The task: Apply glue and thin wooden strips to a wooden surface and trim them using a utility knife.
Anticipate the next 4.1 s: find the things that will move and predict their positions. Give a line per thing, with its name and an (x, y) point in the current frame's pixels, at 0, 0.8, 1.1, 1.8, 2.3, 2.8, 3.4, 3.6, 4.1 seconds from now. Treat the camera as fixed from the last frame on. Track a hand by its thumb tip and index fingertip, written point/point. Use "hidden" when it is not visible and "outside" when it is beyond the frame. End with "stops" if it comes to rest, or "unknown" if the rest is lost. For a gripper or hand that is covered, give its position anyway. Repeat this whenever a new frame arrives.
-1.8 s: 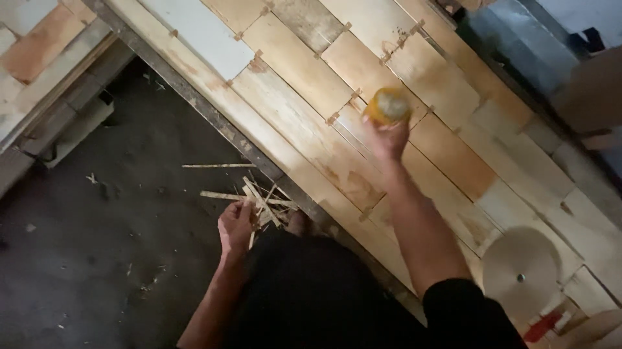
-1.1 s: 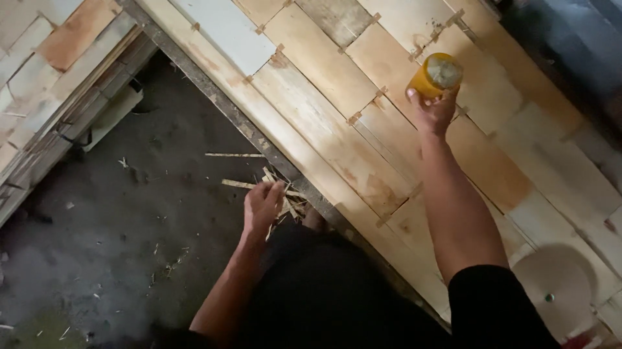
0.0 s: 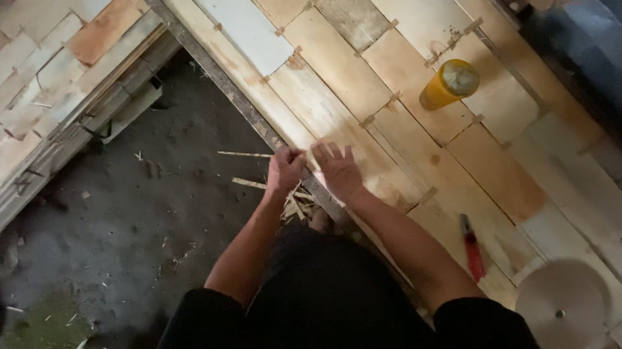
thin brown tape strip: (301, 155) (321, 147) (322, 150) (323, 143) (319, 143) stops
left hand: (302, 155)/(302, 156) (320, 149)/(317, 146) (322, 153)/(307, 126) (324, 146)/(313, 154) (327, 142)/(301, 149) (315, 146)/(302, 148) (321, 145)/(302, 147) (321, 142)/(302, 148) (320, 140)/(301, 143)
right hand: (331, 172)/(314, 146) (322, 148)/(330, 131) (322, 150)/(331, 134) (328, 139)/(333, 127) (327, 138)/(329, 128) (325, 139)/(326, 127) (346, 154)/(339, 119) (332, 156)/(316, 136) (326, 156)/(322, 138)

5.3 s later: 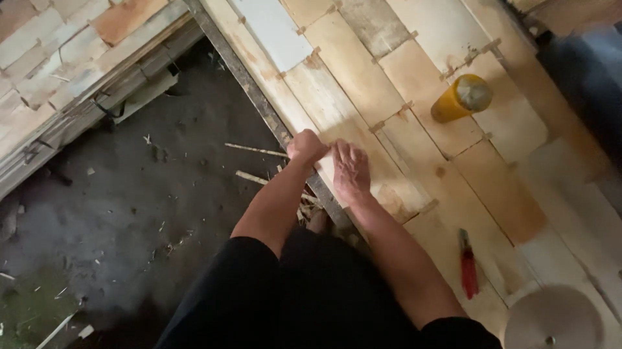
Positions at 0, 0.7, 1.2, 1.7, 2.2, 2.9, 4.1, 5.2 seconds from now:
red utility knife: (467, 265) (467, 265) (467, 265) (467, 265) (464, 246) (469, 257) (344, 152) (351, 157)
thin brown tape strip: (329, 146) (329, 148) (326, 148) (329, 142) (333, 140) (326, 143) (318, 140) (320, 142)
left hand: (336, 145)/(313, 146) (334, 146)/(310, 148) (334, 144)/(313, 150) (333, 140)/(317, 143) (337, 139)/(317, 141) (331, 141)/(314, 146) (319, 141)/(316, 144) (319, 138)/(320, 141)
right hand: (339, 168)/(336, 143) (336, 162)/(330, 142) (333, 156)/(328, 144) (375, 184)/(371, 161) (445, 251)/(468, 243) (462, 265)/(475, 260) (347, 165)/(354, 156) (355, 166)/(358, 169)

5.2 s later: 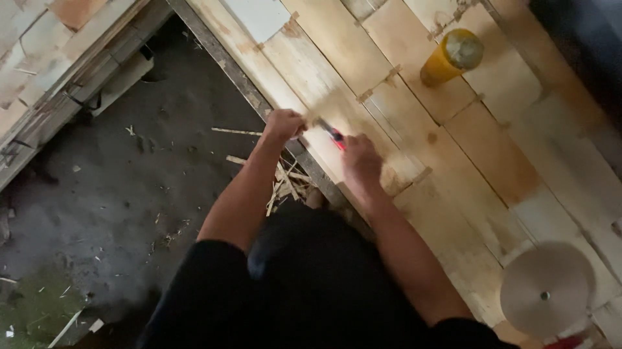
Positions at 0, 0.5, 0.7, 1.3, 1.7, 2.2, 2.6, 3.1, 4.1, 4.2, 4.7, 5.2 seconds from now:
red utility knife: (335, 137) (370, 135) (370, 135) (370, 135) (359, 129) (428, 218) (441, 242) (453, 269) hidden hidden hidden hidden
thin brown tape strip: (307, 124) (296, 146) (292, 154) (278, 183) (285, 193) (322, 202) (365, 213) (395, 219) (412, 161) (430, 143) (452, 54) (446, 56)
left hand: (305, 119)/(306, 123) (256, 186)/(259, 188) (256, 188)/(259, 191) (274, 180)/(277, 184) (286, 195)/(287, 200) (309, 198)/(318, 201) (353, 202)/(369, 194) (389, 200)/(409, 191) (395, 164)/(419, 143) (388, 147)/(415, 130) (420, 61)/(409, 36) (449, 49)/(427, 41)
right hand: (344, 145)/(348, 148) (323, 153)/(319, 126) (296, 151)/(301, 119) (325, 148)/(333, 114) (358, 139)/(363, 134) (425, 218)/(426, 211) (429, 245)/(445, 237) (423, 212)/(404, 204) (428, 159)/(420, 163) (441, 151)/(438, 155) (458, 59)/(460, 65) (449, 59)/(447, 66)

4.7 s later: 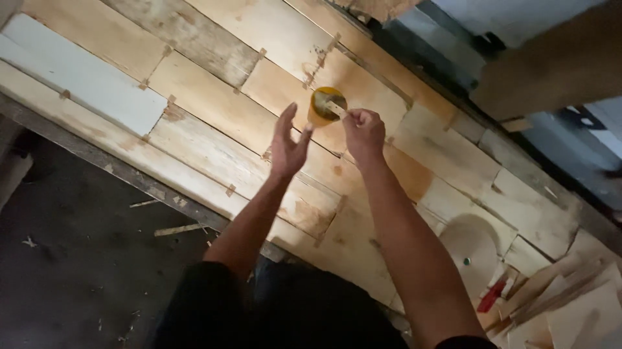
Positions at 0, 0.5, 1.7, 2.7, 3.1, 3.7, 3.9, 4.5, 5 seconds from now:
thin brown tape strip: (337, 110) (333, 112) (344, 115) (339, 117) (338, 124) (324, 117) (323, 116) (327, 134) (341, 161)
left hand: (313, 126)/(295, 106) (333, 109)/(312, 102) (332, 115)/(309, 98) (333, 125)/(330, 126) (339, 127)/(336, 127) (325, 118)/(326, 123) (325, 118)/(324, 123) (320, 143)/(321, 147) (332, 166)/(332, 171)
right hand: (344, 114)/(347, 116) (336, 115)/(337, 119) (355, 118)/(359, 114) (350, 114)/(351, 110) (350, 115)/(353, 109) (337, 109)/(350, 97) (326, 109)/(342, 103) (352, 114)/(361, 103) (349, 150)/(356, 136)

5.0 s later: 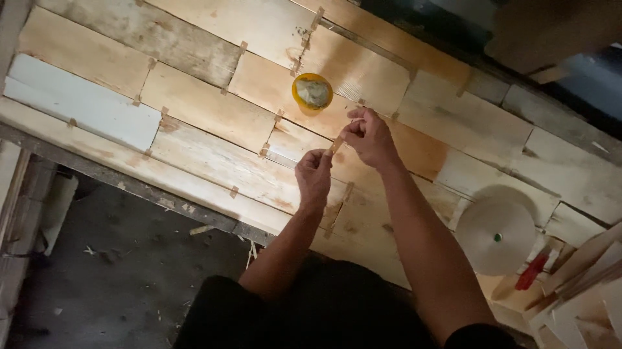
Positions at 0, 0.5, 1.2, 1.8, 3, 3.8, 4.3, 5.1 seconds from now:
left hand: (329, 151)/(330, 156) (335, 152)/(335, 156) (336, 149)/(335, 154) (335, 150)/(334, 157) (277, 181)/(249, 176) (286, 179)/(251, 170) stops
right hand: (343, 132)/(349, 116) (346, 136)/(355, 125) (347, 132)/(354, 124) (346, 136)/(353, 126) (393, 145)/(384, 149) (358, 94)/(353, 97) (366, 82)/(353, 87) (344, 99)/(336, 104)

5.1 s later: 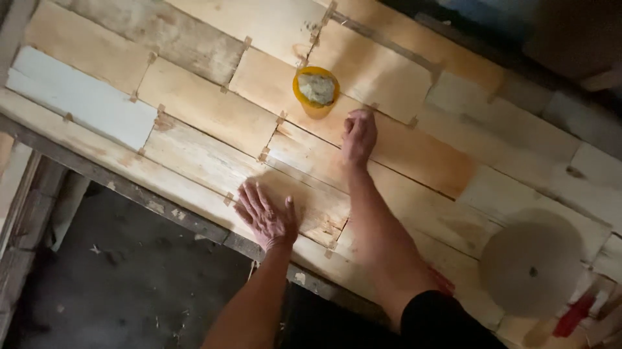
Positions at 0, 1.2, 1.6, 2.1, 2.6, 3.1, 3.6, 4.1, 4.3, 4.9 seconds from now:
red utility knife: (439, 280) (425, 333) (428, 312) (348, 205) (346, 192) (349, 190) (349, 194) (353, 197) (367, 193) (385, 172)
left hand: (290, 195)/(254, 181) (287, 201)/(251, 187) (289, 203)/(253, 189) (291, 204)/(255, 190) (292, 203)/(256, 190) (293, 203)/(258, 190) stops
right hand: (361, 114)/(352, 118) (422, 298)/(430, 277) (415, 240)/(417, 240) (361, 154)/(363, 153) (355, 154)/(362, 151) (355, 154)/(361, 151) (356, 157)/(362, 157) (357, 158)/(363, 157) (367, 146)/(371, 142) (369, 142)/(378, 139)

